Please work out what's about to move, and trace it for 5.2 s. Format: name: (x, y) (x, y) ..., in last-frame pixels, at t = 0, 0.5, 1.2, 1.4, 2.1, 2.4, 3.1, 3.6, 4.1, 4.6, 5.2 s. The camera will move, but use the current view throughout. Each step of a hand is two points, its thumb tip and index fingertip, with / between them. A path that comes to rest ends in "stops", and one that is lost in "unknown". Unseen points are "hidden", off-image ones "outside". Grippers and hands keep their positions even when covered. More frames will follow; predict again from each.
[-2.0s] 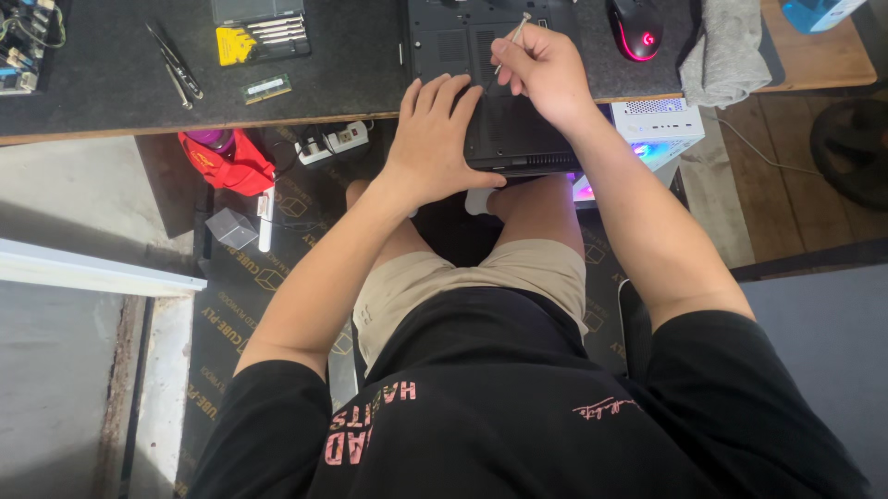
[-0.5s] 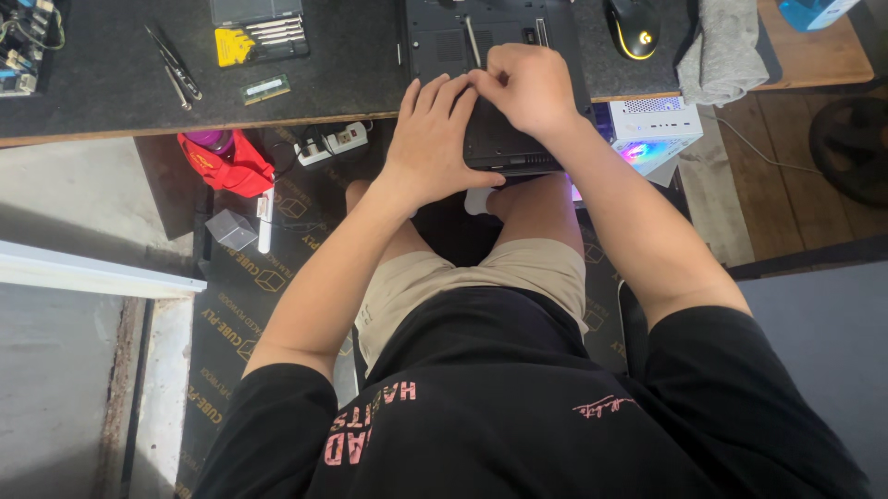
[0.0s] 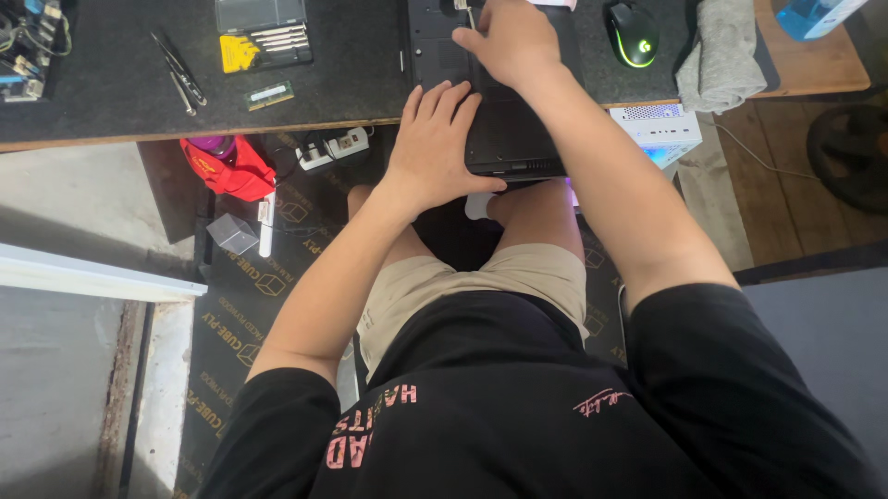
small silver screwdriver: (472, 19) (483, 31) (459, 49) (478, 42) (508, 52) (501, 52) hidden hidden hidden hidden hidden
left hand: (504, 186)/(477, 95) (498, 187)/(479, 97) (476, 193)/(477, 95) (478, 189)/(479, 90) (480, 182)/(479, 86) (479, 180)/(479, 87) (478, 180)/(479, 87) (478, 178)/(480, 87) (478, 178)/(479, 87) (481, 177)/(470, 89) (231, 61)/(227, 62)
right hand: (458, 31)/(482, 34) (486, 36)/(506, 36) (469, 52)/(489, 68) (495, 55)/(496, 70) (500, 57)/(521, 51) (496, 62)/(514, 53) (488, 64)/(493, 52) (487, 64)/(494, 52) (472, 71)/(494, 58) (477, 42)/(516, 55) (519, 258)/(531, 289)

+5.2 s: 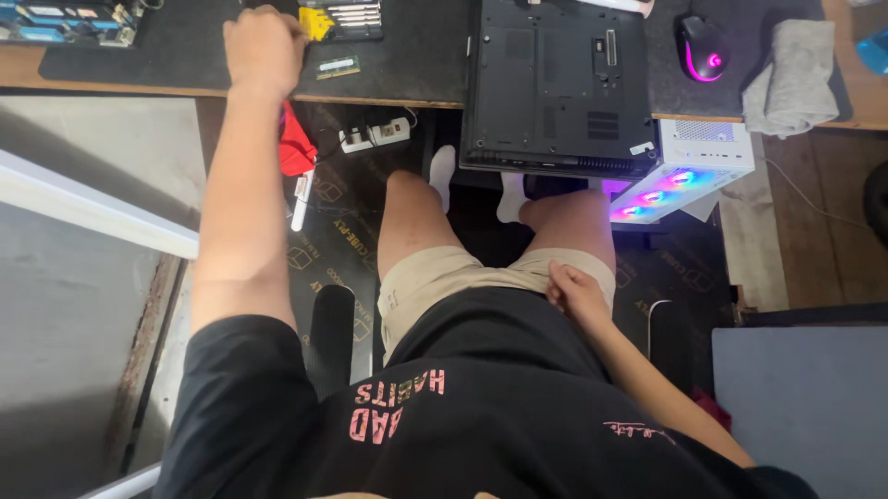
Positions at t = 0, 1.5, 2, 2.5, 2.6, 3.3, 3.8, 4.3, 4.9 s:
screwdriver set case with yellow label: (340, 14) (370, 17) (379, 10) stops
left hand: (302, 35)/(298, 36) (337, 37)/(348, 34) (329, 40)/(341, 52) (329, 35)/(343, 38) (332, 33)/(345, 37) (346, 28)/(335, 26) (326, 31)/(337, 36) (331, 47)/(347, 46) (345, 40)/(355, 40)
right hand: (550, 260)/(558, 292) (543, 260)/(545, 286) stops

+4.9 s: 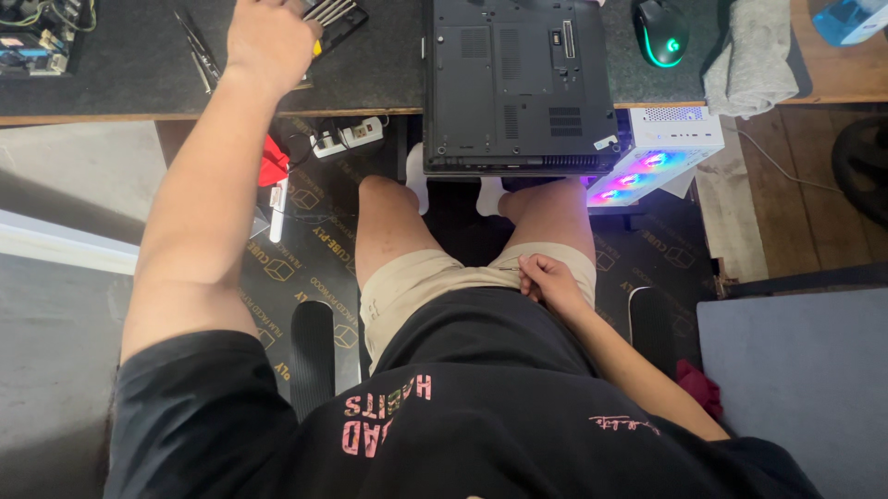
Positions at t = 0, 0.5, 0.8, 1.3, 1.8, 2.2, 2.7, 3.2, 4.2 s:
left hand: (295, 46)/(306, 44) (394, 56)/(398, 51) (532, 72)/(528, 89) (522, 73)/(525, 77) (516, 69)/(515, 77) (524, 71)/(519, 77) (530, 62)/(526, 82) (543, 79)/(533, 87) (529, 183)/(529, 79)
right hand: (520, 256)/(522, 277) (520, 256)/(526, 279) (522, 255)/(526, 277) (521, 255)/(524, 277) (519, 255)/(523, 277) (519, 256)/(523, 276) (519, 255)/(522, 277) (518, 256)/(524, 278) (560, 62)/(579, 81)

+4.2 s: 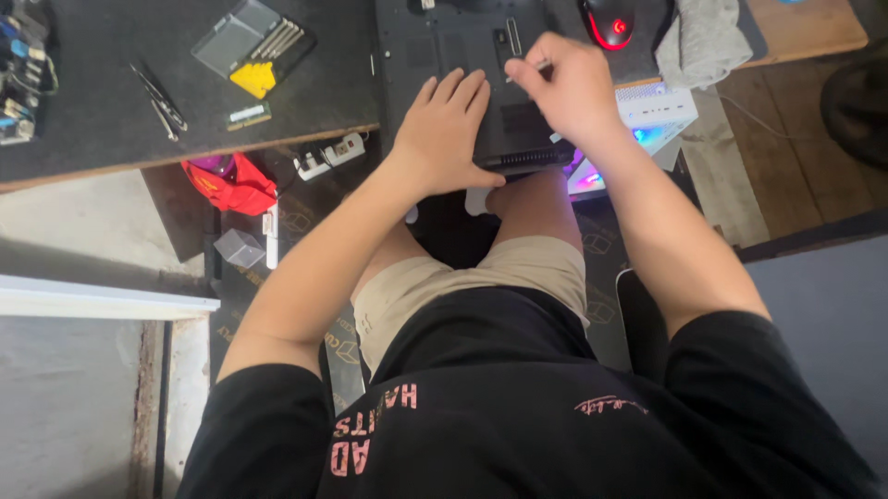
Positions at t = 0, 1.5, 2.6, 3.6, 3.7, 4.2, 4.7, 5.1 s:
small silver screwdriver: (526, 71) (531, 58) hidden hidden hidden hidden (575, 114) (569, 157)
left hand: (500, 185)/(484, 83) (503, 180)/(485, 84) (503, 180)/(485, 79) (503, 180)/(483, 81) (502, 181)/(483, 82) (496, 181)/(487, 104) (433, 186)/(432, 144) (479, 121)/(453, 134)
right hand: (511, 63)/(532, 78) (509, 62)/(531, 67) (494, 63)/(512, 52) (494, 59)/(515, 50) (505, 55)/(517, 54) outside/(553, 40) (589, 107)/(583, 120) (582, 163)/(577, 175)

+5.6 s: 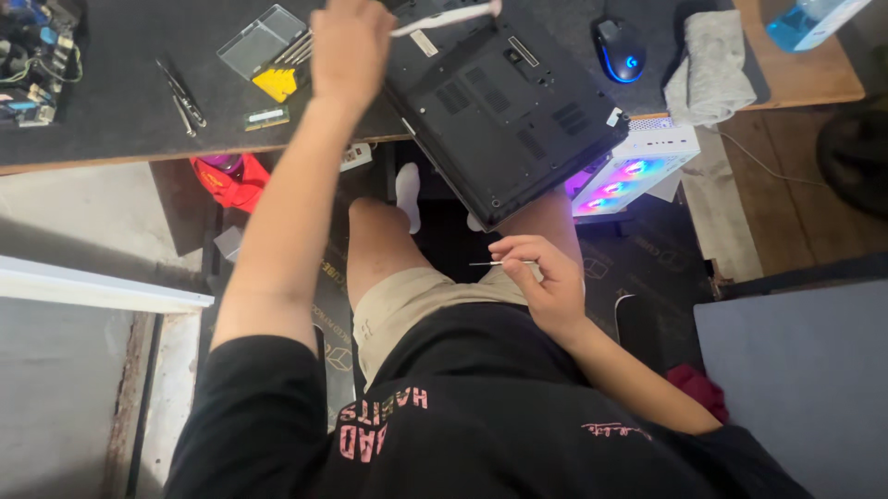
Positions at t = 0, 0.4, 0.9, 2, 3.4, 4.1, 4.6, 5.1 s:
black laptop: (493, 89) (493, 89) (493, 89) (489, 87) (460, 75) stops
small silver screwdriver: (502, 262) (492, 266) (497, 259) hidden (625, 67) hidden hidden hidden
white and pink toothbrush: (441, 18) (357, 36) (207, 2) (242, 36) stops
left hand: (390, 21)/(379, 27) (296, 27)/(289, 38) (200, 26)/(187, 35) (412, 113)/(389, 65) (506, 170)/(482, 68) (524, 166)/(526, 73) stops
right hand: (508, 258)/(503, 266) (496, 263)/(491, 268) (497, 256)/(496, 261) (556, 206)/(562, 213) (625, 52)/(644, 71) (576, 61)/(612, 62) (574, 62)/(597, 54) (605, 61)/(589, 79)

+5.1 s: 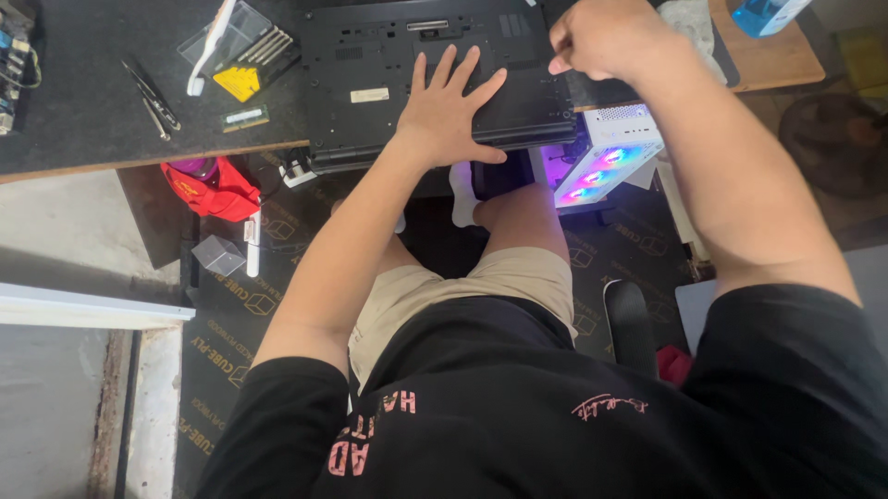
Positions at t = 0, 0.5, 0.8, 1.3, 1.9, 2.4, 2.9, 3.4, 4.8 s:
small silver screwdriver: hidden hidden hidden hidden (412, 106) (278, 72) (273, 80) (271, 82) hidden
left hand: (507, 162)/(504, 72) (524, 108)/(530, 83) (520, 116)/(531, 80) (537, 150)/(526, 83) (223, 92)/(229, 96) (233, 77)/(245, 76) (240, 76)/(248, 80) (260, 85)/(264, 86) (241, 75)/(244, 72)
right hand: (580, 56)/(565, 75) (546, 68)/(579, 68) (565, 60)/(573, 75) (542, 41)/(561, 49) (404, 114)/(401, 110) (276, 68)/(274, 72) (283, 64)/(282, 78) (286, 81)/(276, 69) (481, 281)/(476, 277)

